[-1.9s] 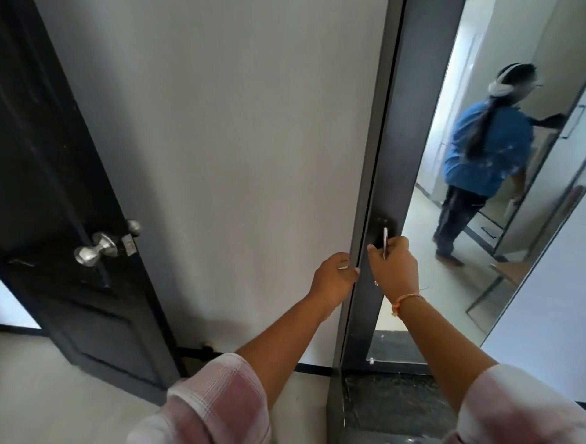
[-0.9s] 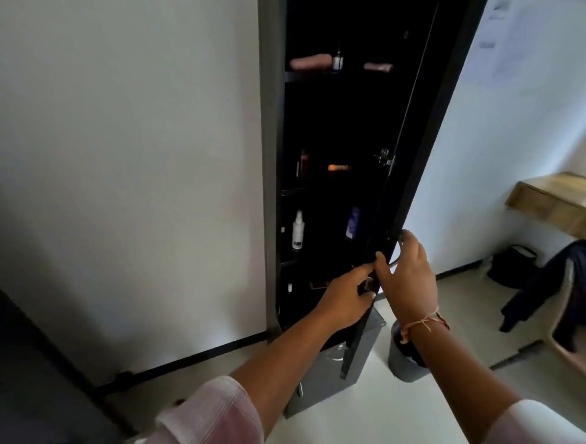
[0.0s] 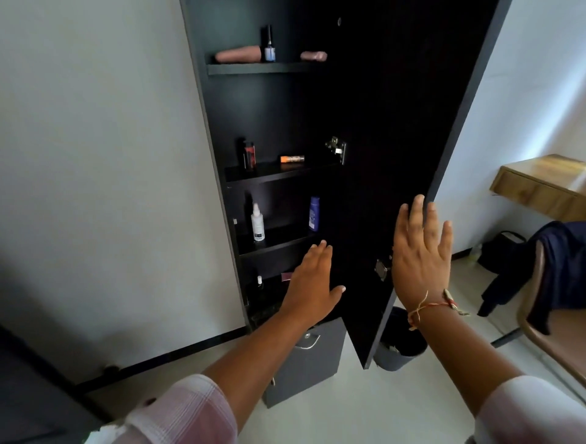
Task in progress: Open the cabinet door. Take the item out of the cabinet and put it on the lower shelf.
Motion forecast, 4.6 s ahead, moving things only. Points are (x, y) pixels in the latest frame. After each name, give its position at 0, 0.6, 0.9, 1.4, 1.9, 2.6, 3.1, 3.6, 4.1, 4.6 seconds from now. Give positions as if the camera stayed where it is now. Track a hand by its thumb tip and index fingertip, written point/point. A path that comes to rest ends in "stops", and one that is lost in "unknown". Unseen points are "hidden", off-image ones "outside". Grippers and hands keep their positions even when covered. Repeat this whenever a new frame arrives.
black mirrored cabinet door: (403, 151) (418, 148) (414, 155) stops
white spray bottle: (257, 224) (257, 224) (257, 224) (257, 224) (257, 224) (259, 219) (267, 221) (260, 284) (260, 294) (256, 296)
blue bottle: (314, 214) (314, 214) (314, 214) (314, 214) (314, 214) (314, 212) (296, 218) (299, 282) (279, 290) (276, 291)
left hand: (343, 284)/(329, 243) (364, 279)/(337, 239) (361, 277)/(333, 238) (349, 271)/(322, 238) (290, 229)/(269, 217) (265, 218)/(256, 217) (273, 220)/(266, 220) (268, 284)/(262, 284) (266, 294)/(261, 291) (260, 297)/(257, 294)
right hand: (405, 251)/(410, 206) (399, 250)/(421, 205) (401, 251)/(420, 207) (365, 250)/(381, 213) (314, 216)/(326, 216) (307, 209)/(317, 209) (291, 211)/(298, 214) (295, 282)/(301, 275) (276, 291)/(280, 285) (271, 295)/(276, 289)

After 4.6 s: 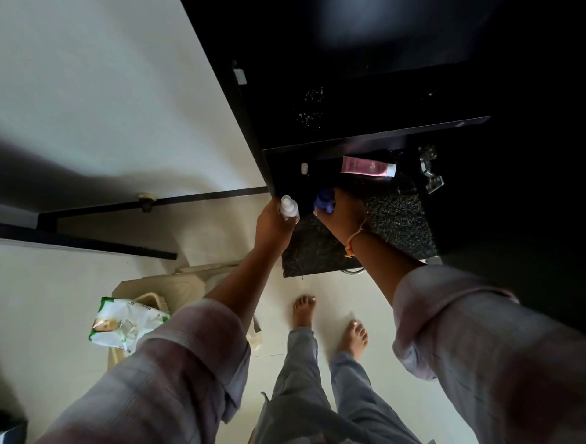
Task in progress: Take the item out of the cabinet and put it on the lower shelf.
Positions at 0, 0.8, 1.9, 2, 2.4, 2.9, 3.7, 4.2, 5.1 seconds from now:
red and black bottle: outside outside outside outside hidden (312, 195) (288, 239) (291, 231) (292, 233)
orange-capped stick: outside outside outside outside outside (386, 188) (318, 237) (314, 229) (314, 230)
left hand: (295, 213)/(292, 208) (320, 207)/(301, 169) unknown
right hand: (315, 211)/(325, 200) (341, 197)/(360, 168) outside outside outside (389, 193)/(386, 199) (324, 247)/(324, 247) (315, 241)/(320, 234) (325, 240)/(336, 231)

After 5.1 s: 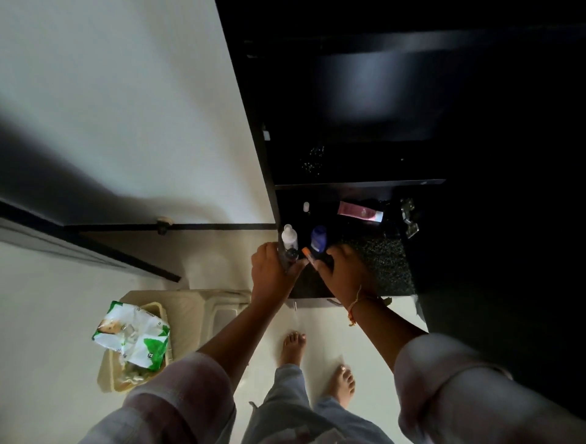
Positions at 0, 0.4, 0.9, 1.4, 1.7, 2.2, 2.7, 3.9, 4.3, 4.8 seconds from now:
peach cosmetic tube: hidden hidden hidden hidden hidden hidden hidden (294, 279) (292, 269) (294, 266)
small light pink bottle: hidden hidden hidden hidden hidden hidden hidden (337, 259) (329, 253) (328, 251)
left hand: (304, 261)/(281, 248) (318, 217)/(298, 195) unknown
right hand: (318, 260)/(329, 255) (337, 216)/(349, 200) unknown

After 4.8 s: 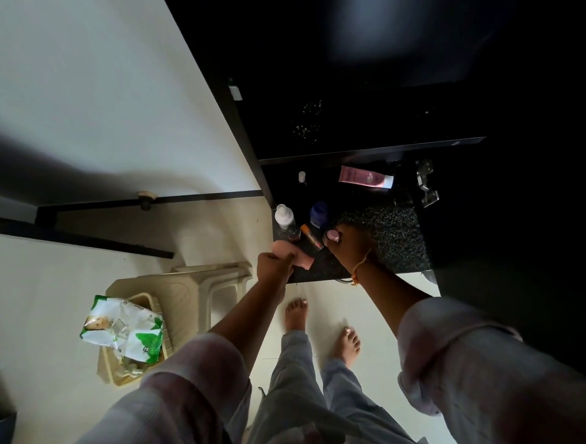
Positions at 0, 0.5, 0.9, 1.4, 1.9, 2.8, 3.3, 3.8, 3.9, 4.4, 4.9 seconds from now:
nail polish bottle with black cap: hidden hidden hidden hidden hidden hidden hidden outside (440, 66) (345, 253) (325, 259)
left hand: (292, 255)/(283, 258) (300, 257)/(278, 260) (303, 265)/(273, 262) (328, 231)/(295, 200) unknown
right hand: (329, 236)/(336, 242) (328, 247)/(338, 243) (335, 250)/(346, 235) (353, 216)/(384, 183) unknown

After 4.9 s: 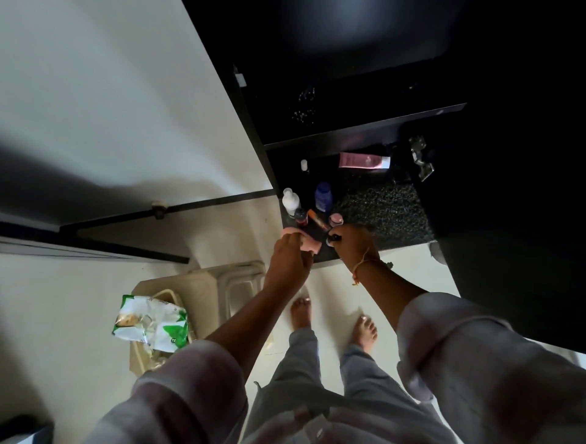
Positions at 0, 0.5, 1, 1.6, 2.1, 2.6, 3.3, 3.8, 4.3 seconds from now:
pink tube with white cap: (364, 161) (364, 161) (364, 161) (360, 159) (355, 165) (366, 184) (373, 217) (365, 221) (350, 216)
small dark bottle with white cap: (304, 166) (304, 166) (308, 162) (313, 158) (313, 161) (314, 164) (344, 229) (348, 245) (347, 242)
left hand: (309, 251)/(303, 239) (318, 244)/(315, 226) (324, 170)/(323, 158) (311, 167)/(313, 154) (304, 155)/(302, 152) (311, 156)/(309, 154) (347, 241)/(351, 230) (348, 252)/(349, 245) (342, 246)/(346, 236)
right hand: (332, 240)/(330, 238) (332, 245)/(328, 230) (367, 188)/(375, 178) (369, 157)/(374, 152) (368, 177)/(369, 163) (367, 200)/(373, 192) (376, 231)/(380, 225) (369, 239)/(376, 229) (364, 236)/(363, 219)

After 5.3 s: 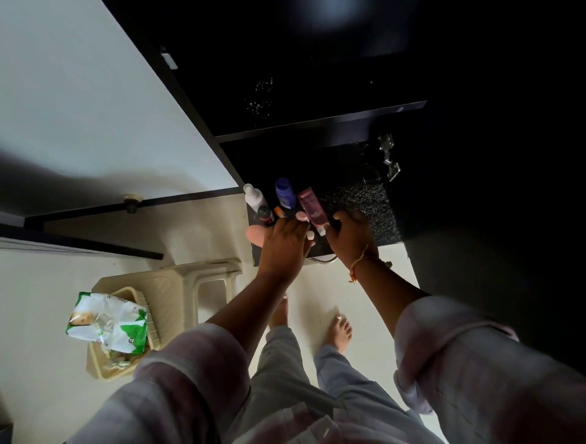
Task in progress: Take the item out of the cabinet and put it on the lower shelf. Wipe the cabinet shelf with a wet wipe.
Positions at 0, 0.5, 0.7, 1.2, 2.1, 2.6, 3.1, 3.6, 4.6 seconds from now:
white wet wipe: hidden hidden hidden hidden hidden (112, 331) (70, 341) (34, 328) (262, 257)
left hand: (309, 242)/(306, 225) (267, 263)/(257, 248) (221, 284)/(208, 268) (105, 358)/(99, 352) (118, 335)/(109, 326) (114, 333)/(112, 325) (69, 345)/(60, 344) (36, 332)/(44, 324) (261, 263)/(253, 265)
right hand: (328, 230)/(335, 220) (280, 253)/(287, 228) (232, 282)/(236, 254) (124, 352)/(115, 322) (110, 353)/(107, 330) (117, 349)/(116, 326) (105, 349)/(107, 328) (31, 332)/(46, 324) (275, 263)/(266, 252)

